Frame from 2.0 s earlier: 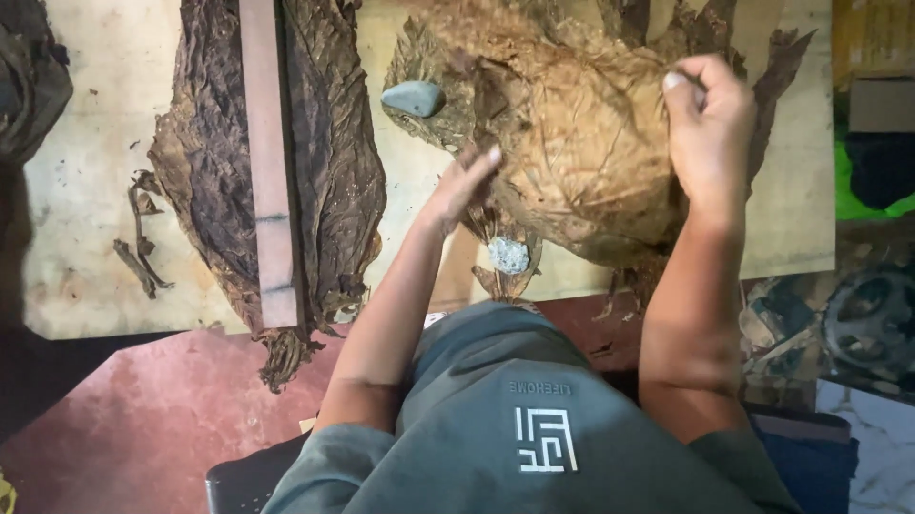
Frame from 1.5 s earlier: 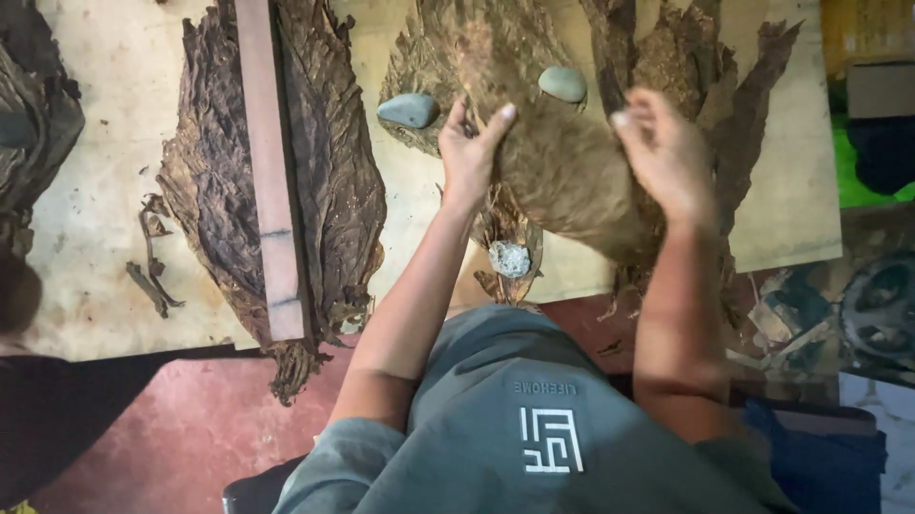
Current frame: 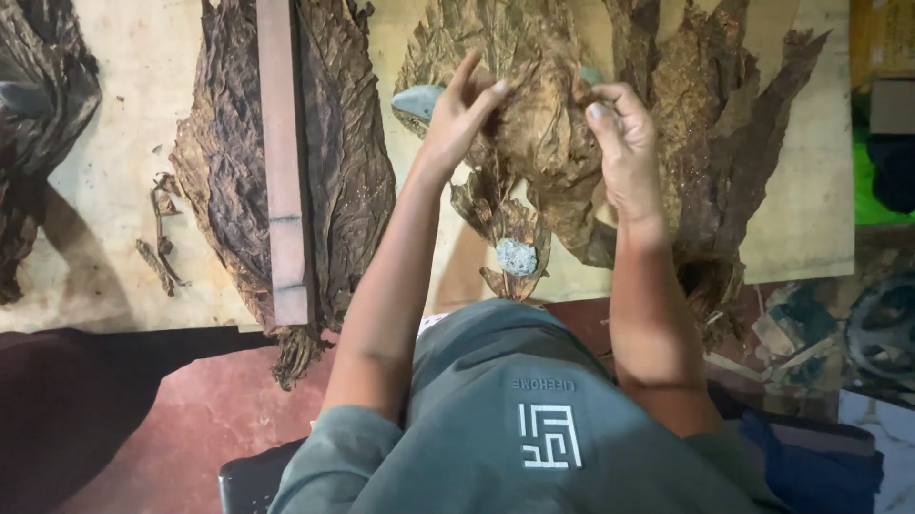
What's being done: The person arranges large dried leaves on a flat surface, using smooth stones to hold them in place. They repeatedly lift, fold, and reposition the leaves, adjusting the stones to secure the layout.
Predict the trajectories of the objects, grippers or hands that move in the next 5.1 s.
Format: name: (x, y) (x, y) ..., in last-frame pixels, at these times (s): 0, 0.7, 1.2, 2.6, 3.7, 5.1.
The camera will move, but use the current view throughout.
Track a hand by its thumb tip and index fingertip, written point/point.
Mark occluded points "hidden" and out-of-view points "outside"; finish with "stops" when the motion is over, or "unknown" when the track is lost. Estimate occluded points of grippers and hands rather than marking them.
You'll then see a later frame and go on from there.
large tan dried leaf: (546, 128) (543, 139) (528, 145) (535, 153) (537, 152) (593, 113)
left hand: (507, 86)/(480, 54) (514, 92)/(508, 89) (470, 86)/(469, 103) (533, 126)/(520, 101) (526, 118)/(525, 112) (509, 108)/(509, 80)
right hand: (589, 110)/(584, 102) (585, 96)/(582, 91) (588, 100)/(590, 104) (546, 83)/(554, 75) (570, 96)/(586, 88) (662, 51)/(656, 45)

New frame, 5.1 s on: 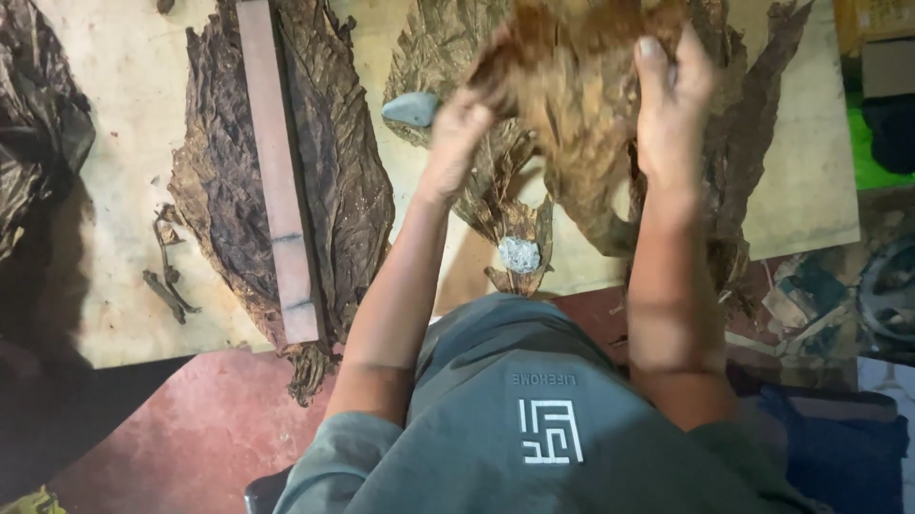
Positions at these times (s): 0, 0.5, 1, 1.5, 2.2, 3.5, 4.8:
large tan dried leaf: (583, 107) (579, 103) (599, 132) (612, 126) (593, 129) (587, 90) (597, 130)
left hand: (499, 109)/(497, 81) (527, 85)/(531, 87) (487, 84)/(488, 91) (535, 107)/(533, 104) (486, 98)/(491, 107) (548, 148)/(562, 139) (514, 178)/(521, 175)
right hand: (647, 41)/(640, 36) (615, 120)/(607, 97) (690, 62)/(707, 96) (728, 57)/(679, 38) (691, 80)/(701, 84) (672, 30)/(683, 30) (675, 93)/(670, 75)

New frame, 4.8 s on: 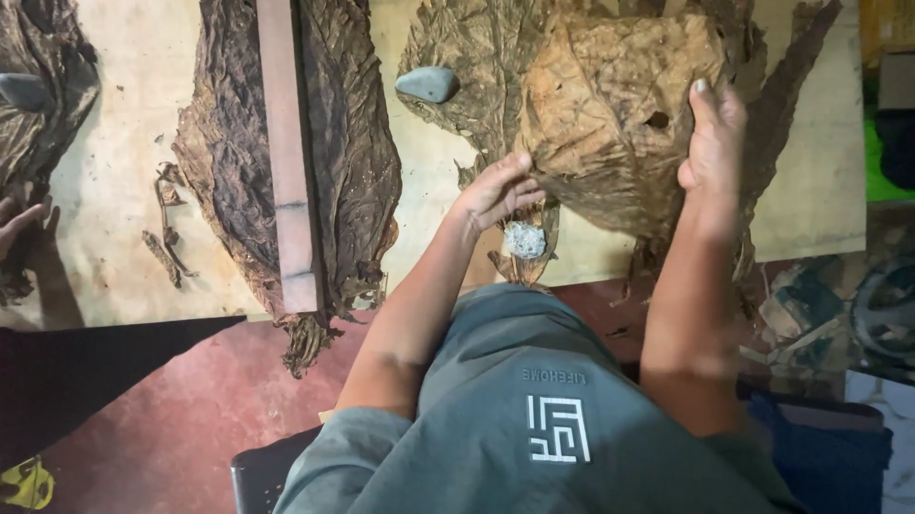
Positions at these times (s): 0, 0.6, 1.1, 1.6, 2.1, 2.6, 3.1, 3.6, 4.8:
large tan dried leaf: (615, 114) (639, 123) (638, 139) (648, 151) (650, 141) (533, 77) (511, 82) (514, 104) (508, 101)
left hand: (527, 160)/(533, 157) (534, 132)/(524, 137) (529, 167)/(525, 176) (529, 171)/(534, 170) (510, 91)/(506, 96) (413, 19)/(432, 29) (509, 151)/(505, 151) (502, 140)/(496, 144) (532, 184)/(519, 189)
right hand: (698, 80)/(693, 62) (755, 94)/(753, 76) (750, 107)/(749, 92) (757, 142)/(757, 125) (782, 134)/(802, 138) (624, 74)/(627, 95) (558, 111)/(545, 132) (548, 164)/(551, 160) (547, 143)/(549, 149)

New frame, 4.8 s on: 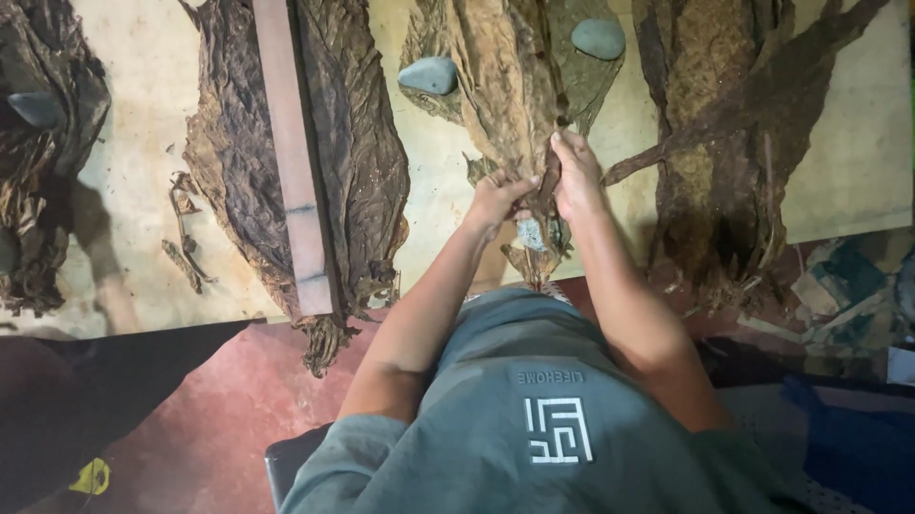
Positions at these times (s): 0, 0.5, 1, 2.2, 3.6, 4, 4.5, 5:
large tan dried leaf: (512, 93) (503, 96) (510, 100) (533, 132) (507, 123) (500, 126) (529, 137) (522, 110)
rough speckled stone: (532, 231) (532, 231) (532, 231) (532, 231) (532, 231) (547, 233) (626, 203) (544, 233)
left hand: (540, 178)/(527, 184) (524, 169)/(512, 171) (518, 183)/(513, 173) (488, 179)/(485, 185) (469, 142)/(468, 156) (462, 148)/(467, 157) (493, 164)/(504, 168) (502, 167)/(493, 159)
right hand: (555, 135)/(557, 141) (540, 162)/(553, 167) (538, 168)/(540, 175) (561, 173)/(565, 170) (552, 198)/(550, 189) (540, 258)/(545, 211) (599, 225)/(638, 190) (538, 256)/(545, 217)

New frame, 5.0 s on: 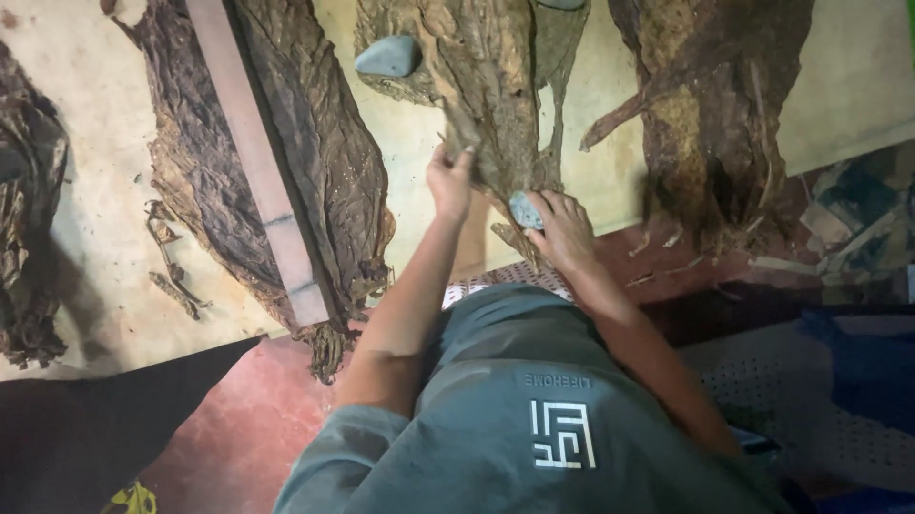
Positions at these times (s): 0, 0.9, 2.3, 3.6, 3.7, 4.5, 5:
large tan dried leaf: (486, 86) (482, 80) (480, 49) (485, 19) (483, 16) outside (489, 29)
smooth oval grey stone: (562, 3) (562, 3) outside outside stops
left hand: (475, 149)/(464, 142) (456, 167)/(445, 163) (442, 124)/(438, 127) (465, 28)/(456, 12) (469, 33)/(462, 25) outside (452, 5)/(433, 18)
right hand: (527, 234)/(528, 193) (530, 236)/(530, 195) (562, 22)/outside outside outside outside outside

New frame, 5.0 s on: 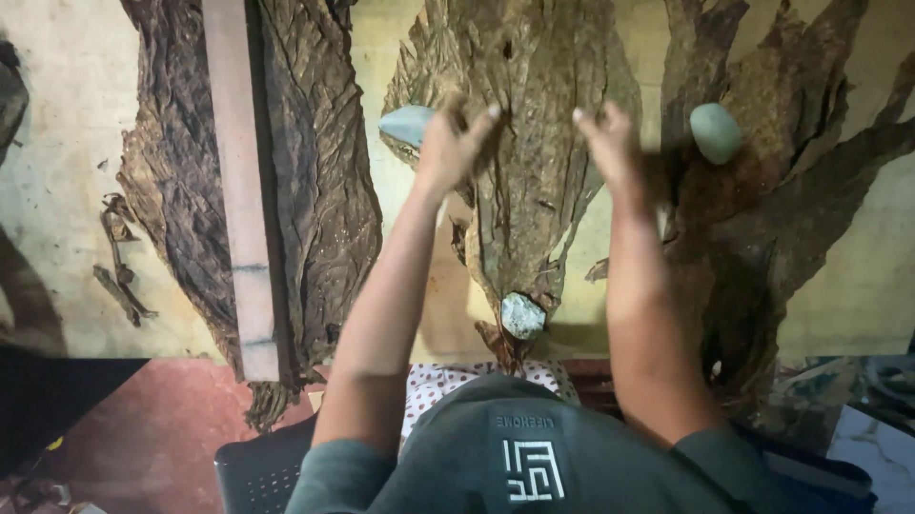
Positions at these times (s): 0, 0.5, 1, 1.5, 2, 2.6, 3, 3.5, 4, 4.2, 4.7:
large tan dried leaf: (532, 128) (532, 143) (532, 139) (522, 139) (520, 138) (509, 140) (517, 139) (510, 137) (511, 139) (508, 146) (511, 152)
smooth wedge-shaped grey stone: (407, 126) (407, 126) (407, 126) (407, 126) (392, 124) (500, 112) (495, 115) (457, 135) (414, 141) (425, 149) (425, 149)
left hand: (499, 111)/(475, 107) (444, 168)/(440, 175) (447, 164)/(445, 170) (433, 167)/(429, 170) (435, 166)/(431, 173) (421, 158)/(418, 178) (420, 161)/(421, 164) (412, 160)/(413, 163) (425, 175)/(410, 176) (440, 205)/(427, 209) (435, 214)/(424, 193)
right hand: (581, 105)/(598, 102) (623, 134)/(624, 137) (483, 160)/(494, 123) (471, 147)/(471, 132) (403, 141)/(398, 94) (499, 118)/(497, 103) (491, 122)/(491, 110) (451, 141)/(454, 111) (417, 153)/(422, 119) (461, 156)/(462, 126) (514, 202)/(525, 163)

